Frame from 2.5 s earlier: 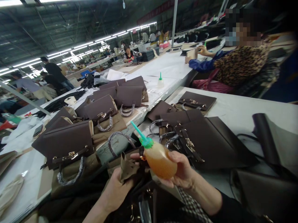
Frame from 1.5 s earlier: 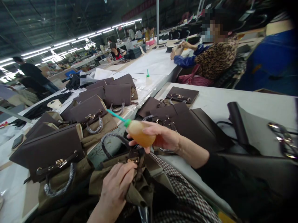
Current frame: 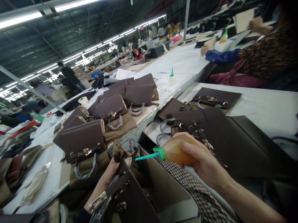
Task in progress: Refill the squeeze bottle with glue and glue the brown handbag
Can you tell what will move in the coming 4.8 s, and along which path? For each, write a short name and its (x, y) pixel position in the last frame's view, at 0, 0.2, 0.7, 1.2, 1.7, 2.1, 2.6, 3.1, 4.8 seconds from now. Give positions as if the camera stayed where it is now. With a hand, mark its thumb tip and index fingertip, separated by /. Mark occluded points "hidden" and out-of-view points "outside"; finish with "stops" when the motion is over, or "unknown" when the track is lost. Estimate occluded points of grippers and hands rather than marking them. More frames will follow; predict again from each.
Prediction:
amber glue squeeze bottle with green nozzle: (179, 151) (181, 152) (179, 157) (172, 161) (174, 154) (178, 153) (179, 156) (169, 161) (191, 152)
brown handbag with olive lining: (140, 195) (140, 192) (137, 194) (134, 196) (134, 195) (135, 195) (135, 196) (132, 197) (140, 190)
left hand: (129, 164)/(129, 156) (128, 166)/(126, 156) (130, 166)/(128, 156) (131, 164)/(129, 155) (130, 164)/(129, 157) (129, 165)/(128, 157) (131, 166)/(129, 156) (130, 165)/(128, 156) (139, 150)/(142, 153)
right hand: (180, 141)/(173, 140) (184, 135)/(173, 138) (181, 166)/(178, 141) (168, 167)/(173, 146) (174, 151)/(172, 140) (183, 144)/(173, 140) (175, 160)/(176, 142) (163, 166)/(168, 147) (190, 153)/(189, 142)

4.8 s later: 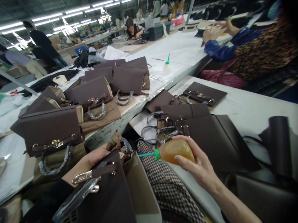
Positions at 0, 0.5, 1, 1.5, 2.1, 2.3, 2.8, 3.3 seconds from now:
amber glue squeeze bottle with green nozzle: (175, 152) (165, 152) (170, 157) (166, 162) (168, 152) (164, 150) (163, 153) (167, 164)
brown handbag with olive lining: (114, 189) (112, 190) (112, 194) (112, 198) (117, 190) stops
right hand: (174, 154)/(174, 140) (163, 159)/(166, 141) (167, 161)/(172, 144) (160, 166)/(167, 147) (162, 156)/(168, 140) (159, 155)/(164, 139) (158, 160)/(162, 142) (162, 171)/(162, 153)

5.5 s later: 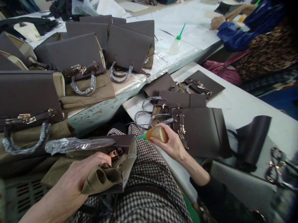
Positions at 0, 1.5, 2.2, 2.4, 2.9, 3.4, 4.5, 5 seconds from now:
amber glue squeeze bottle with green nozzle: (156, 135) (157, 150) (160, 154) (160, 156) (162, 168) (163, 178) (171, 161) (194, 176)
brown handbag with olive lining: hidden (100, 170) (101, 169) (102, 169) (104, 170) (104, 171) (105, 169) (86, 163)
right hand: (151, 138)/(156, 127) (153, 152)/(156, 141) (158, 152)/(159, 151) (157, 153)/(158, 154) (161, 164)/(158, 164) (163, 174)/(158, 171) (174, 157)/(167, 157) (204, 164)/(177, 163)

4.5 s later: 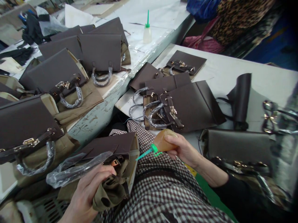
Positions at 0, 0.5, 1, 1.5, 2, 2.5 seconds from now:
amber glue squeeze bottle with green nozzle: (164, 141) (182, 146) (173, 143) (163, 140) (155, 131) (154, 125)
brown handbag with olive lining: (106, 164) (88, 162) (104, 167) (117, 156) (118, 143) (106, 140)
left hand: (106, 182)/(113, 179) (68, 152)/(72, 144) (63, 182)/(56, 167) (92, 159)/(87, 151) (122, 163)/(121, 151) (95, 145)/(108, 137)
right hand: (165, 136)/(161, 138) (188, 133)/(166, 140) unknown

